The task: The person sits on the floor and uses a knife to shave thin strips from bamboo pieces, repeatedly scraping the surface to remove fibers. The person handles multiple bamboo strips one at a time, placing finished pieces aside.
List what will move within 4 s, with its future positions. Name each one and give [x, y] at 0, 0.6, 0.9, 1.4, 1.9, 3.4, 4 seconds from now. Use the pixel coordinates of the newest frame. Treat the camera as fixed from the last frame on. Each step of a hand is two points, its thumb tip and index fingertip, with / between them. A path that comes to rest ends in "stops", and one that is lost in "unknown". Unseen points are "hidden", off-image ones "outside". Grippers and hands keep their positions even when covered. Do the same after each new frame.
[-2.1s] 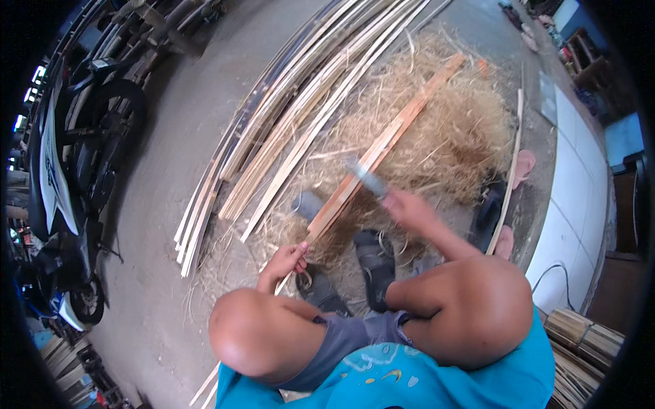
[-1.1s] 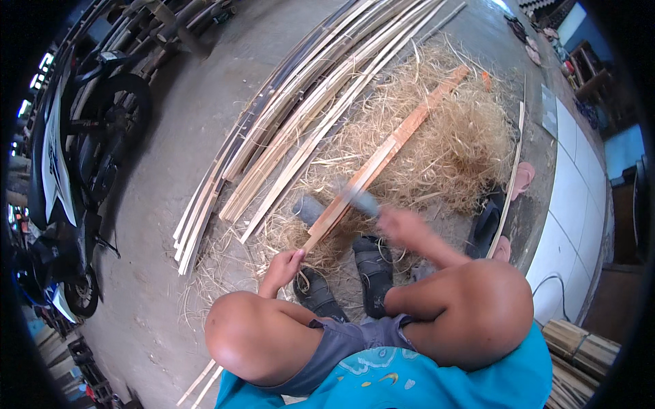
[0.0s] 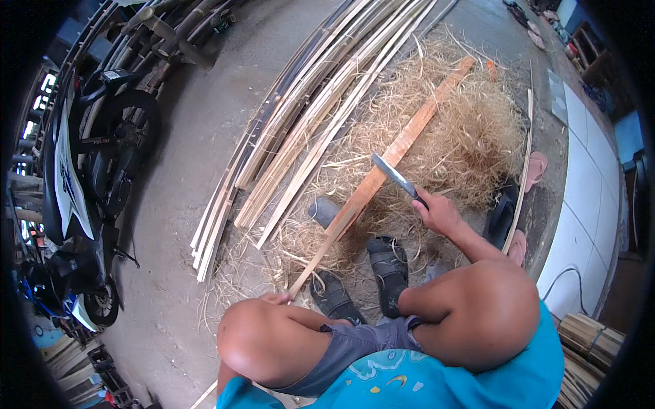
knife with black handle: [400, 181] [391, 192] [397, 195] [377, 219] [387, 167] hidden [370, 220]
thin bamboo strip: [330, 133] [330, 133] [356, 95] [350, 83] [403, 130] [396, 139] [379, 154]
left hand: [285, 289]/[289, 296] [302, 168]/[299, 171] [314, 169]/[308, 164] [335, 103]/[330, 112] [409, 137]/[407, 139] [404, 136]/[405, 138] [322, 239]/[323, 250]
right hand: [416, 205]/[418, 192] [401, 216]/[405, 202] [404, 221]/[408, 206] [389, 245]/[394, 227] [401, 216]/[397, 210] [382, 273]/[379, 267] [395, 235]/[395, 221]

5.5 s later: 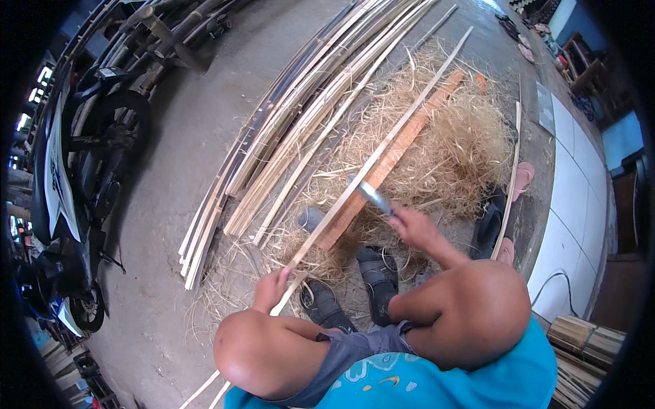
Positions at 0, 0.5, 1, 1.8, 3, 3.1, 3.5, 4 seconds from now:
knife with black handle: [379, 200] [415, 169] [378, 197] [380, 198] [415, 170] [401, 175] [378, 198] [442, 159]
thin bamboo strip: [374, 161] [386, 167] [369, 181] [369, 191] [360, 210] [353, 212] [346, 219] [338, 232]
left hand: [286, 273]/[285, 281] [297, 278]/[296, 292] [289, 288]/[289, 300] [289, 285]/[289, 295] [300, 275]/[300, 286] [304, 272]/[305, 285] [303, 266]/[304, 281] [290, 277]/[291, 290]
right hand: [404, 208]/[407, 199] [416, 203]/[418, 191] [402, 215]/[400, 201] [413, 201]/[414, 186] [418, 198]/[420, 187] [418, 193]/[421, 183] [405, 208]/[403, 196] [443, 181]/[446, 174]

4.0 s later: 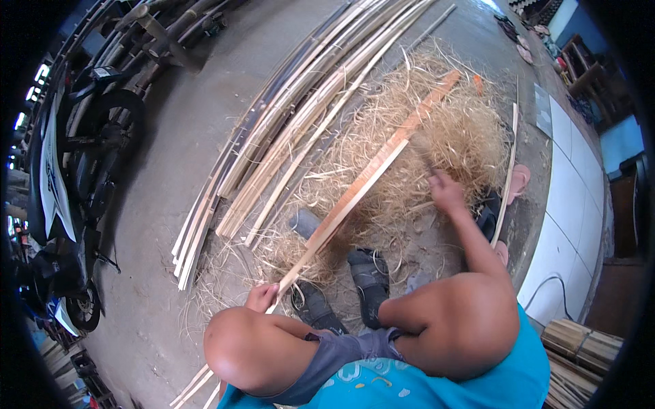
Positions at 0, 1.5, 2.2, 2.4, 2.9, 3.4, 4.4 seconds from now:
knife with black handle: [426, 162] [422, 157] [351, 221] [377, 190] [379, 198] [377, 207] [383, 206]
thin bamboo strip: [321, 238] [309, 259] [304, 258] [274, 291] [277, 284] stops
left hand: [278, 283]/[279, 296] [282, 296]/[284, 305] [287, 283]/[292, 297] [238, 315]/[239, 317] [277, 187]/[274, 181] [286, 188]/[278, 183] [256, 182]/[246, 181]
right hand: [427, 183]/[430, 176] [412, 188]/[416, 177] [381, 231]/[382, 213] [394, 214]/[397, 198] [385, 225]/[389, 210] [386, 234]/[392, 215] [390, 233]/[396, 216]

